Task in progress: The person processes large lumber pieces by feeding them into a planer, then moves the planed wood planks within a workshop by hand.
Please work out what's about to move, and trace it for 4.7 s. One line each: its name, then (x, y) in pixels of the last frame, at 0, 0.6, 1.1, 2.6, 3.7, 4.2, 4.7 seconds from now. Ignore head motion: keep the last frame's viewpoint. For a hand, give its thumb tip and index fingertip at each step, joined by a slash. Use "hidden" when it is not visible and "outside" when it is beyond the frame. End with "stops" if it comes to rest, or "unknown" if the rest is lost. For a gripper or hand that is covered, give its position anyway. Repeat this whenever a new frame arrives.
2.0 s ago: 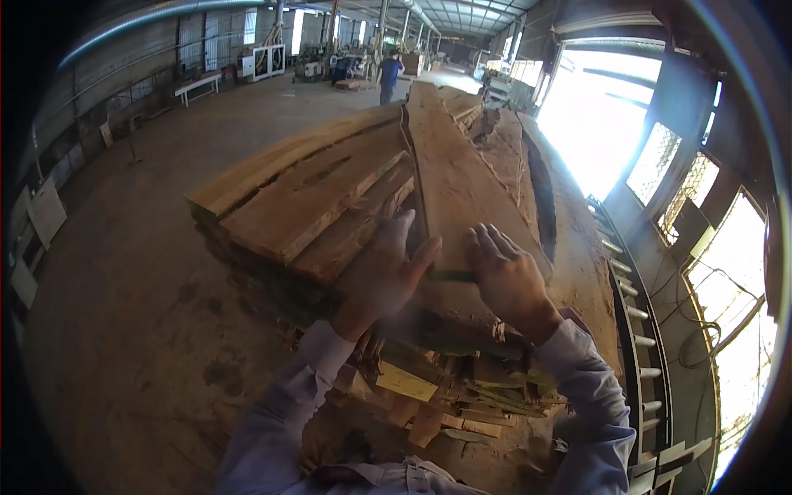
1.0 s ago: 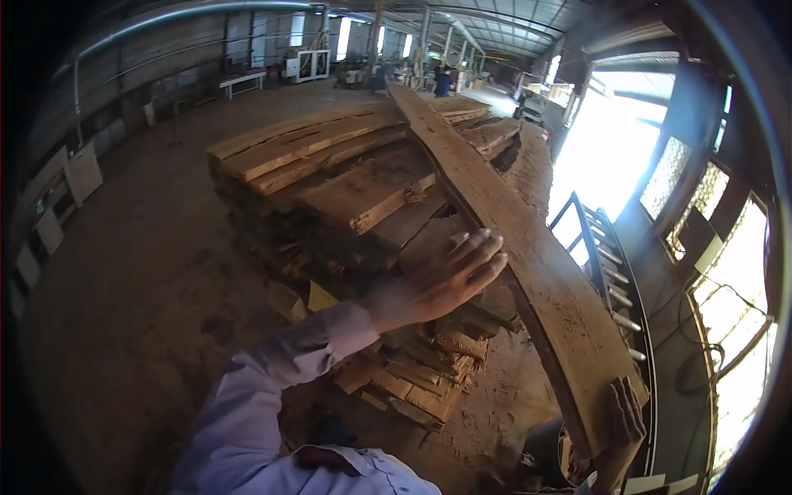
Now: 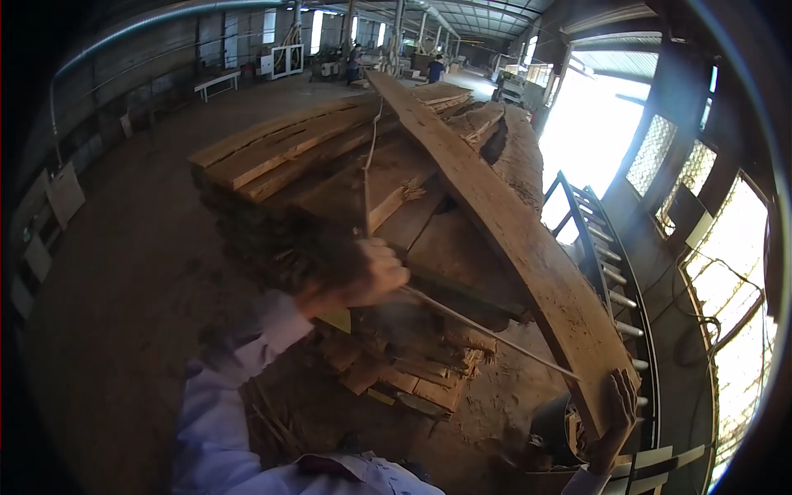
long live-edge wood plank: (510, 229) (516, 233) (432, 175) stops
long thin bark strip: (390, 275) (72, 386) outside (285, 355) (240, 415) hidden hidden
right hand: (603, 402)/(616, 375) (558, 402)/(567, 391) (292, 432)/(280, 426) (307, 451)/(298, 434) (245, 412)/(235, 387) (446, 412)/(438, 409) (674, 380)/(674, 365)

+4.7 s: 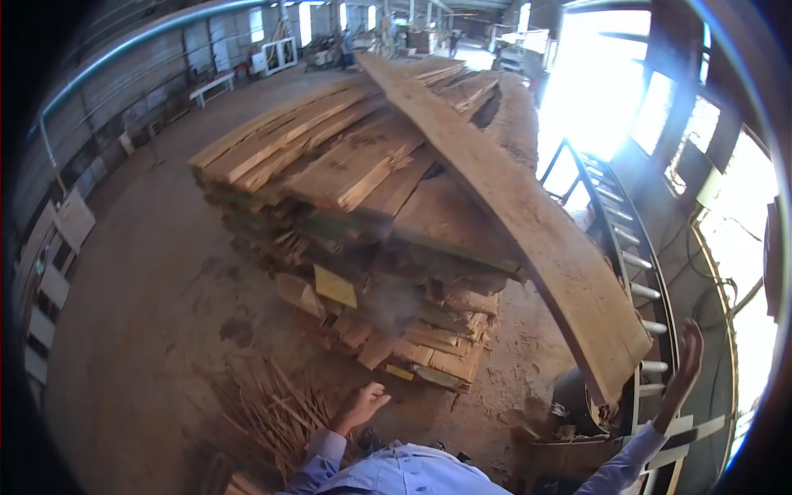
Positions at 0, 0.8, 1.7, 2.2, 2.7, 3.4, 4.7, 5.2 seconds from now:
long live-edge wood plank: (520, 210) (507, 230) (557, 339) (625, 336) (617, 326) (590, 344) (634, 442) (645, 410)
left hand: (388, 398)/(382, 390) (445, 410)/(445, 402) (567, 347)/(584, 325) (593, 325)/(599, 304) (579, 279)/(585, 259) (587, 286)/(581, 271) (632, 405)/(627, 411) (625, 417)/(618, 419)
right hand: (688, 340)/(687, 324) (611, 346)/(618, 363) outside outside outside outside outside outside

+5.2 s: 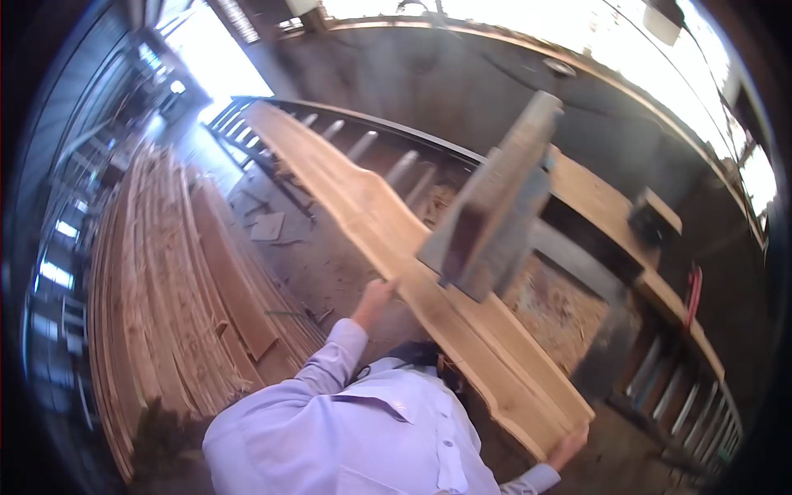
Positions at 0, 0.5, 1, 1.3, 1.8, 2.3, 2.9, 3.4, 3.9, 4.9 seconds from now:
long live-edge wood plank: (402, 247) (439, 209) (451, 186) (444, 179) (448, 174) (453, 179) (433, 173) (414, 164) (434, 172) (390, 151)
left hand: (395, 278)/(398, 283) (388, 204)/(393, 211) (412, 188)/(411, 195) (411, 184)/(413, 187) (423, 190)/(431, 194) (405, 184)/(410, 189) (408, 184)/(409, 194) (408, 184)/(408, 197) (409, 191)/(410, 197) (410, 183)/(414, 189)
right hand: (587, 420)/(582, 415) (619, 335)/(596, 325) (613, 328)/(624, 337) (596, 333)/(620, 343) (608, 324)/(629, 335) (606, 323)/(627, 332) (606, 323)/(624, 332) (612, 326)/(623, 334) (554, 295)/(562, 285) (653, 404)/(648, 400)

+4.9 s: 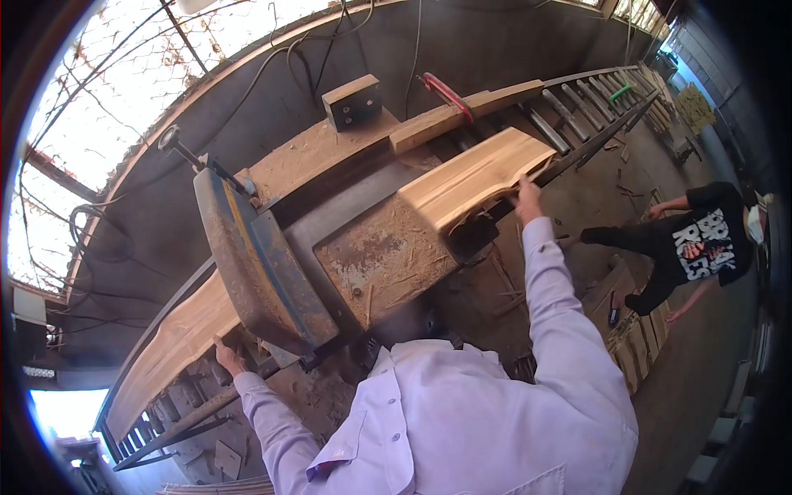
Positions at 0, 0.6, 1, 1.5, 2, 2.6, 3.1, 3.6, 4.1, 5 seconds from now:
long live-edge wood plank: (179, 337) (170, 348) (169, 352) (182, 339) (170, 353) (170, 353) (165, 356) (178, 337) (201, 329) (289, 245)
short cut wood board: (476, 177) (488, 192) (488, 192) (488, 192) hidden hidden hidden hidden hidden hidden
small wood sliver: hidden (560, 181) (537, 262) (484, 322) (359, 381) hidden hidden hidden hidden hidden
left hand: (211, 335)/(220, 332) (215, 333)/(222, 331) (227, 335)/(229, 333) (218, 332)/(229, 337) (330, 389)/(327, 384) (265, 392)/(263, 386) (215, 347)/(206, 341) (230, 332)/(229, 329) (198, 343)/(207, 341) (231, 320)/(236, 315)
right hand: (521, 174)/(514, 177) (557, 191)/(549, 191) (526, 278)/(518, 277) (484, 320)/(485, 327) (372, 369)/(371, 367) (377, 294)/(377, 293) (445, 212)/(459, 197) (435, 209)/(453, 191) (426, 208)/(447, 188) (412, 191)/(434, 174)

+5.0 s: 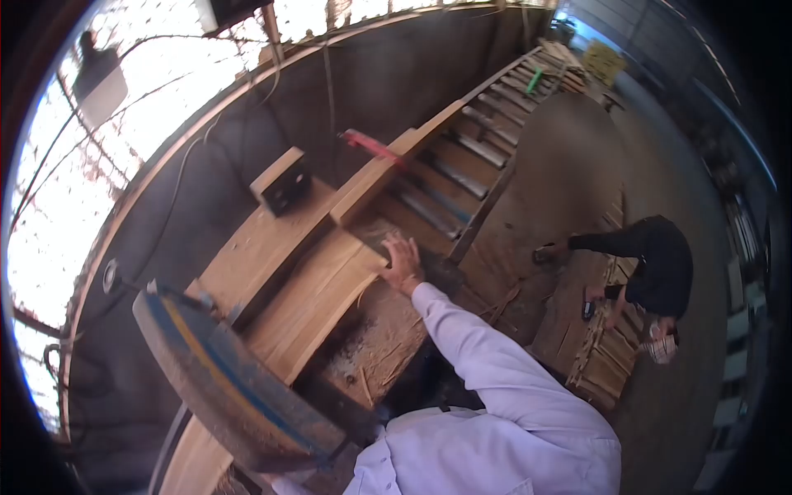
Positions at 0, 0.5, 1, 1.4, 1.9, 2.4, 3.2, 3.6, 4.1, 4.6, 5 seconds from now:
long live-edge wood plank: (266, 353) (220, 425) (216, 441) (211, 460) (213, 453) (212, 457) (198, 462) (198, 469) (207, 446) (218, 427) (218, 433)
short cut wood board: hidden hidden hidden hidden hidden hidden (359, 320) (446, 215) (472, 196) stops
small wood scrap: hidden hidden hidden hidden (268, 440) outside hidden hidden hidden hidden hidden
left hand: (236, 436)/(239, 429) (228, 463)/(225, 454) (224, 462)/(228, 458) (222, 468)/(222, 469) (268, 448)/(262, 445) outside outside (227, 474)/(232, 468) (247, 433)/(248, 431) (219, 458)/(225, 454) (237, 442)/(248, 439)
right hand: (370, 266)/(386, 239) (371, 266)/(383, 242) (367, 267)/(381, 244) (355, 283)/(358, 260) (366, 268)/(381, 244) (377, 266)/(386, 253) (400, 309)/(393, 309) (468, 199)/(468, 197) (391, 283)/(397, 258) (380, 281)/(391, 251) (366, 274)/(379, 244)

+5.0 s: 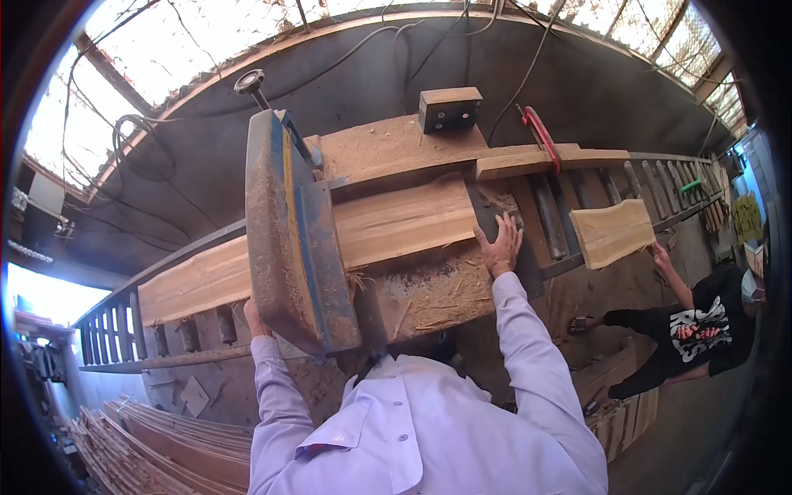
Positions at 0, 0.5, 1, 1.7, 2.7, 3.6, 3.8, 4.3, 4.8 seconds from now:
long live-edge wood plank: (247, 269) (256, 262) (264, 260) (263, 264) (274, 260) (203, 282) (228, 282) (287, 256) (346, 232)
left hand: (253, 288)/(265, 292) (245, 288)/(263, 287) (228, 292)/(241, 296) (229, 291)/(240, 295) (230, 290)/(243, 296) (228, 290)/(237, 291) (260, 297)/(261, 292) (227, 297)/(233, 297) (272, 288)/(277, 290)
right hand: (475, 230)/(501, 215) (481, 226)/(499, 213) (478, 226)/(496, 214) (477, 225)/(495, 216) (422, 246)/(419, 242) (503, 255)/(511, 244) (491, 254)/(505, 241) (484, 249)/(503, 234) (477, 231)/(500, 219)

